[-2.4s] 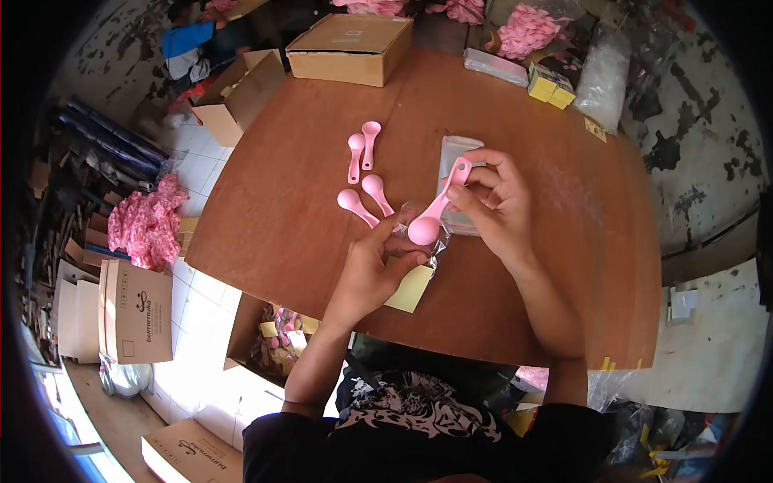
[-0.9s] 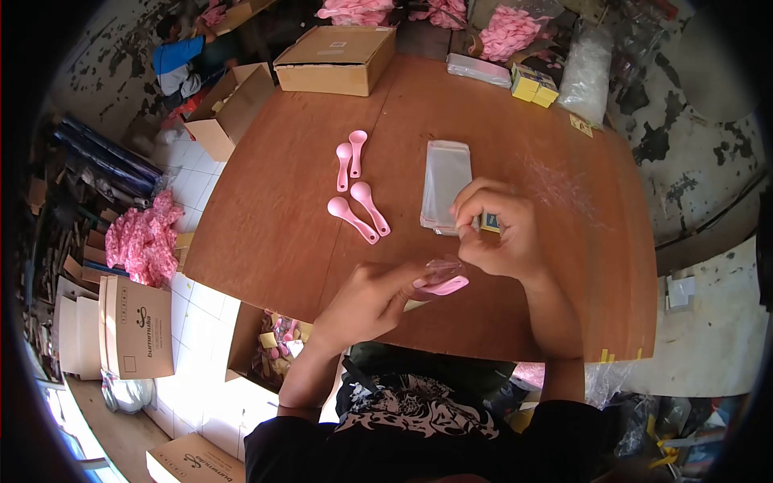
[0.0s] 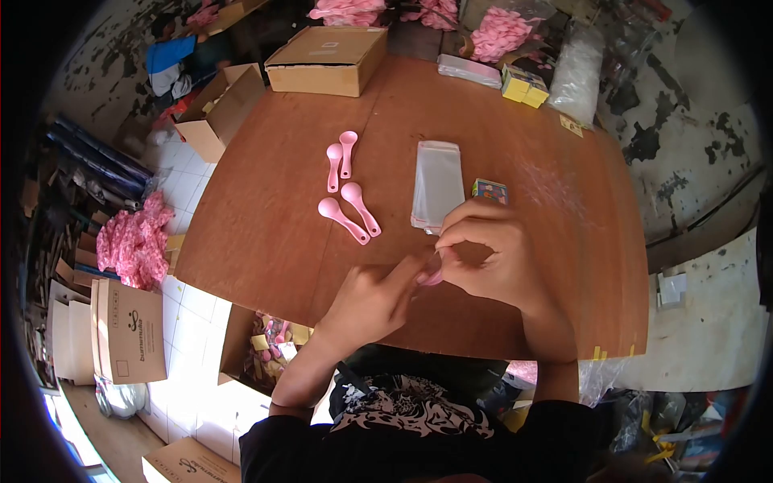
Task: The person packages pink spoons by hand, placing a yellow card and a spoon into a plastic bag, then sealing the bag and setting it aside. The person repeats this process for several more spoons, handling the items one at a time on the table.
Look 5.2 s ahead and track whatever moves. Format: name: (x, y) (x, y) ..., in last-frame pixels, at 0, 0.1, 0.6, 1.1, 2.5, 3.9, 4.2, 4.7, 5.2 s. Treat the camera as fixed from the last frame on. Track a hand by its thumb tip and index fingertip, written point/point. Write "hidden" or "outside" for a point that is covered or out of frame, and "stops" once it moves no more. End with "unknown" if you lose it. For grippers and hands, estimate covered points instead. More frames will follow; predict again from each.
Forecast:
pink plastic spoon: (431, 278) (446, 278) (416, 258) (434, 262) (405, 251) (330, 350) hidden hidden hidden
clear plastic bag: (430, 270) (442, 271) (408, 262) (427, 262) (409, 269) (335, 358) hidden hidden hidden
yellow card: (405, 296) (405, 295) (404, 290) hidden (410, 280) (341, 366) hidden hidden hidden
left hand: (411, 275)/(425, 251) (414, 271)/(428, 246) (388, 240)/(398, 215) (412, 280)/(384, 188) (387, 240)/(395, 232) (333, 364)/(334, 338) (283, 369)/(265, 341) outside outside
right hand: (449, 246)/(451, 244) (463, 238)/(464, 236) (552, 182)/(552, 167) (443, 226)/(448, 222) (430, 240)/(422, 235) (421, 241)/(418, 229) (442, 214)/(442, 208) (450, 203)/(449, 207) (449, 189)/(448, 188)

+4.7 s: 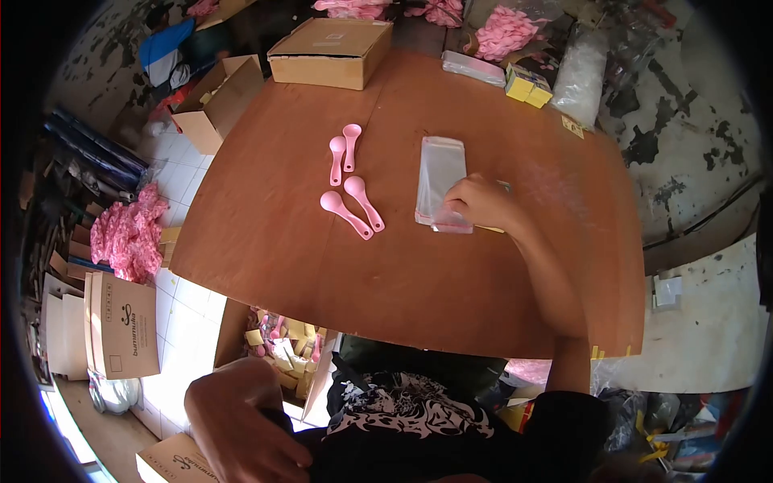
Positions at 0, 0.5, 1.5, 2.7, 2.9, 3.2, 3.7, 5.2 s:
clear plastic bag: hidden hidden (400, 275) (412, 269) (416, 277) (421, 273) (387, 274) (356, 278)
yellow card: hidden hidden (493, 202) (442, 249) (434, 272) (425, 289) (388, 288) (358, 310)
left hand: outside outside (395, 272)/(392, 245) (424, 273)/(429, 255) (430, 271)/(436, 251) (433, 267)/(439, 244) (386, 251)/(392, 235) (372, 276)/(356, 237)
right hand: (456, 200)/(454, 203) (456, 186)/(455, 185) (496, 220)/(499, 212) (470, 224)/(467, 220) (456, 250)/(453, 243) (445, 271)/(437, 262) (403, 260)/(401, 252) (380, 215)/(380, 209)

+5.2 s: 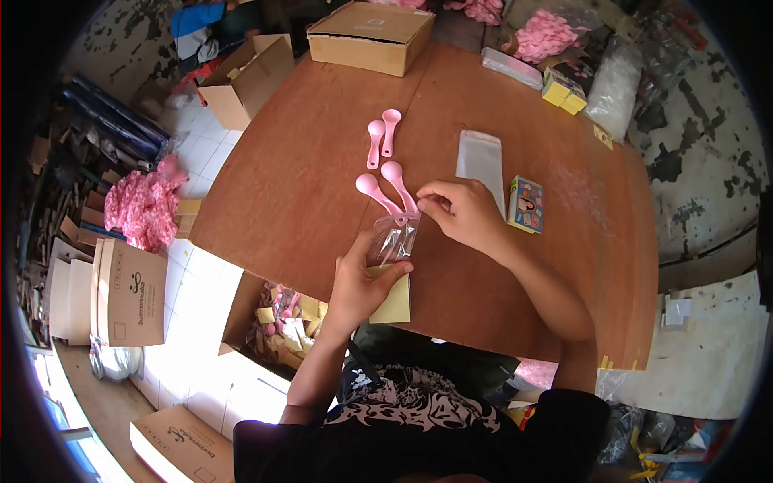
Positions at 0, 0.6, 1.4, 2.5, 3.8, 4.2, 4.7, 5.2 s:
pink plastic spoon: (400, 187) (452, 166) (474, 234) (486, 261) (468, 250) (463, 248) (458, 250) (456, 249)
clear plastic bag: (393, 263) (397, 248) (463, 248) (476, 257) (457, 254) (449, 266) (443, 272) (439, 270)
yellow card: (391, 296) (396, 285) (457, 278) (470, 290) (454, 281) (447, 279) (440, 280) (438, 279)
left hand: (409, 263)/(396, 222) (418, 251)/(397, 205) (455, 225)/(465, 212) (460, 241)/(465, 205) (451, 250)/(447, 226) (430, 239)/(434, 231) (419, 244)/(431, 236) (431, 259)/(425, 224)
right hand: (422, 202)/(422, 196) (487, 158)/(480, 156) (483, 215)/(486, 206) (635, 183)/(624, 177) (476, 243)/(469, 241) (473, 240)/(466, 235) (473, 248)/(464, 247) (453, 268)/(459, 248)

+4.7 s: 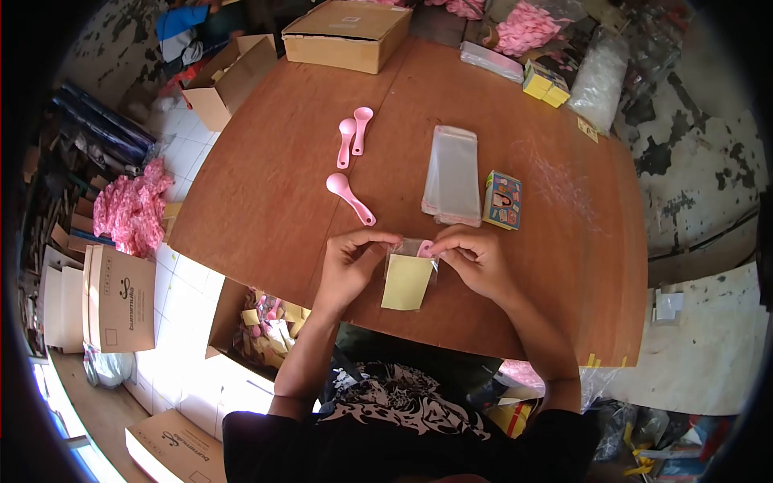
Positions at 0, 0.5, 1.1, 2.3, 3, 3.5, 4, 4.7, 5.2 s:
clear plastic bag: (409, 273) (404, 271) (250, 336) hidden hidden hidden hidden hidden hidden
yellow card: (407, 281) (403, 280) (257, 342) hidden hidden hidden hidden hidden hidden
clear plastic bag: hidden hidden hidden (454, 230) (395, 208) (406, 239) (425, 252) (372, 251) (339, 249)
yellow card: hidden hidden hidden (513, 192) (509, 201) (498, 199) (446, 239) (409, 275) (329, 286)
left hand: (385, 245)/(396, 236) (395, 259)/(388, 223) (238, 329)/(225, 314) (438, 251)/(451, 219) (396, 206)/(399, 192) (410, 232)/(417, 217) (435, 259)/(444, 252) (436, 245)/(447, 216) (347, 264)/(337, 241)
right hand: (442, 247)/(432, 247) (420, 268)/(425, 248) (462, 201)/(464, 195) (473, 243)/(472, 243) (519, 215)/(521, 208) (525, 204)/(526, 200) (475, 221)/(476, 215) (428, 260)/(423, 254) (360, 206)/(364, 196)

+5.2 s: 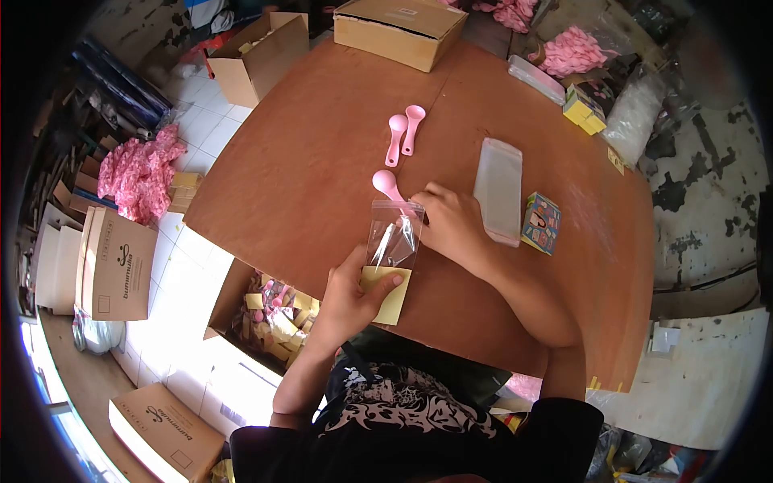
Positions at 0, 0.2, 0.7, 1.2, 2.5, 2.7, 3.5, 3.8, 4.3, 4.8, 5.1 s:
pink plastic spoon: (395, 194) (404, 200) (542, 225) (500, 259) hidden hidden (492, 272) (512, 268) (500, 267) (484, 266) (487, 265)
clear plastic bag: (391, 256) (387, 247) (470, 271) (489, 273) (513, 302) (518, 301) (512, 281) (521, 271) (504, 274) (488, 277) (489, 291)
yellow card: (386, 297) (381, 287) (462, 302) (483, 309) (506, 334) (517, 330) (509, 312) (537, 298) (508, 301) (491, 304) (494, 316)
left hand: (399, 273)/(389, 247) (393, 265)/(384, 240) (470, 289)/(472, 249) (495, 294)/(496, 243) (517, 281)/(524, 252) (510, 291)/(524, 262) (503, 276)/(504, 238) (518, 277)/(511, 221) (504, 284)/(510, 255) (483, 247)/(492, 236) (478, 244)/(488, 233)
right hand: (412, 212)/(417, 201) (424, 214)/(430, 208) (577, 199)/(561, 197) (525, 238)/(514, 234) (536, 273)/(546, 262) (538, 275)/(547, 265) (600, 215)/(599, 203) (541, 268)/(546, 252) (534, 260)/(534, 248) (516, 257)/(511, 247) (519, 259)/(519, 249)

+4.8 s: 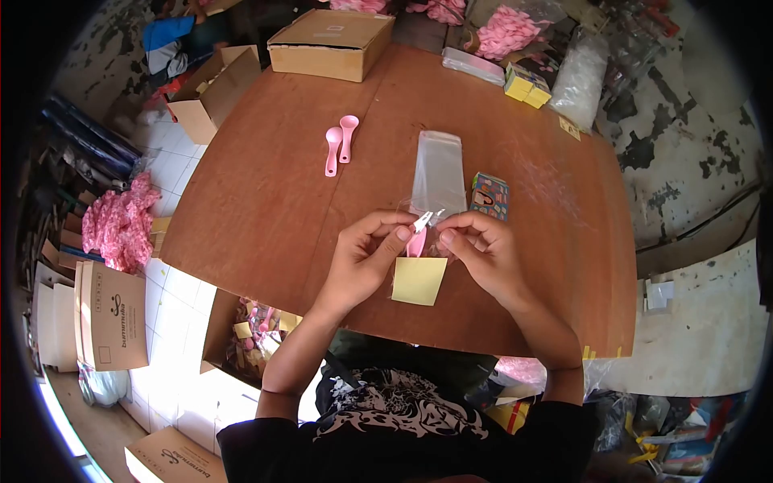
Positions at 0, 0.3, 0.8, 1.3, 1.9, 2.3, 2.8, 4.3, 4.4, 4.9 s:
pink plastic spoon: (415, 248) (417, 246) (414, 253) (413, 257) (247, 324) hidden hidden hidden hidden hidden
clear plastic bag: (419, 257) (420, 271) (417, 279) (415, 283) (248, 337) hidden hidden hidden hidden hidden
yellow card: (418, 280) (420, 291) (417, 298) (414, 300) (248, 351) hidden hidden hidden hidden hidden
clear plastic bag: hidden hidden hidden hidden hidden (434, 184) (416, 272) (422, 265) (424, 266) (425, 257)
yellow card: hidden hidden hidden hidden hidden hidden (489, 199) (451, 224) (449, 226) (451, 241)
left hand: (405, 228)/(414, 217) (398, 227)/(409, 215) (388, 232)/(407, 235) (404, 249)/(406, 241) (246, 333)/(232, 304) (324, 288)/(320, 261) (422, 265)/(424, 257) (419, 267)/(423, 264) (421, 265)/(426, 263) (432, 266)/(437, 264)
right hand: (445, 233)/(438, 225) (447, 234)/(444, 224) (452, 242)/(437, 241) (445, 256)/(441, 247) (446, 204)/(448, 198) (446, 219)/(448, 215) (488, 225)/(490, 212) (487, 211)/(485, 207) (489, 210)/(487, 206) (481, 224)/(479, 220)

